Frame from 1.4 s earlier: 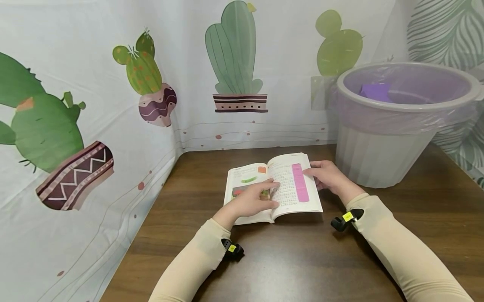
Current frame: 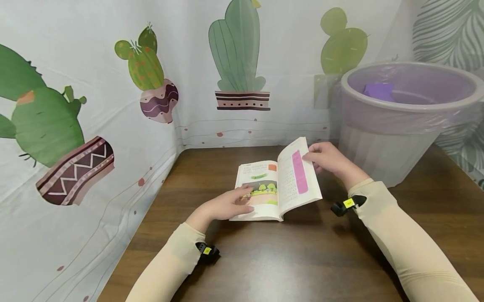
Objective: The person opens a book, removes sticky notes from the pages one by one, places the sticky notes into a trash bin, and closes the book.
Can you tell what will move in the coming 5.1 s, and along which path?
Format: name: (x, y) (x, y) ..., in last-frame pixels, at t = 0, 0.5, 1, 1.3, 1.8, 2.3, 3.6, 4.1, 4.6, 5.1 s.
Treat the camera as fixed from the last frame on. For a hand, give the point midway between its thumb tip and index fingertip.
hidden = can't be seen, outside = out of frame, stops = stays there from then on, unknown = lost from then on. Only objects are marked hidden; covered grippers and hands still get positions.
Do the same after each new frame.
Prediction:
purple paperback book: (277, 183) (262, 185) (256, 190) (255, 192) (254, 199) (256, 198) (257, 197) (257, 193) (257, 192) (266, 194)
left hand: (249, 198) (240, 190) (232, 181) (229, 182) (222, 186) (224, 182) (251, 189) (251, 191) (251, 192) (256, 193)
right hand: (298, 159) (266, 154) (240, 167) (234, 173) (230, 182) (232, 183) (271, 188) (266, 183) (268, 181) (278, 180)

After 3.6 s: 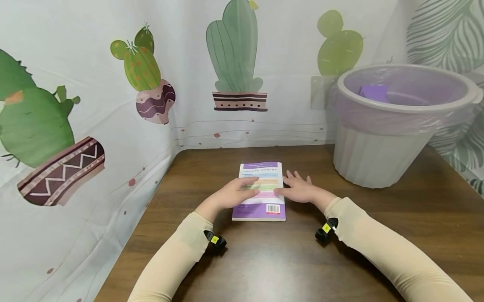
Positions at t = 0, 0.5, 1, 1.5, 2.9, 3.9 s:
purple paperback book: (259, 191) (260, 188) (259, 187) (268, 188) (306, 171) hidden
left hand: (253, 184) (254, 186) (254, 187) (258, 188) (233, 174) unknown
right hand: (272, 182) (267, 178) (269, 176) (279, 174) (285, 150) unknown

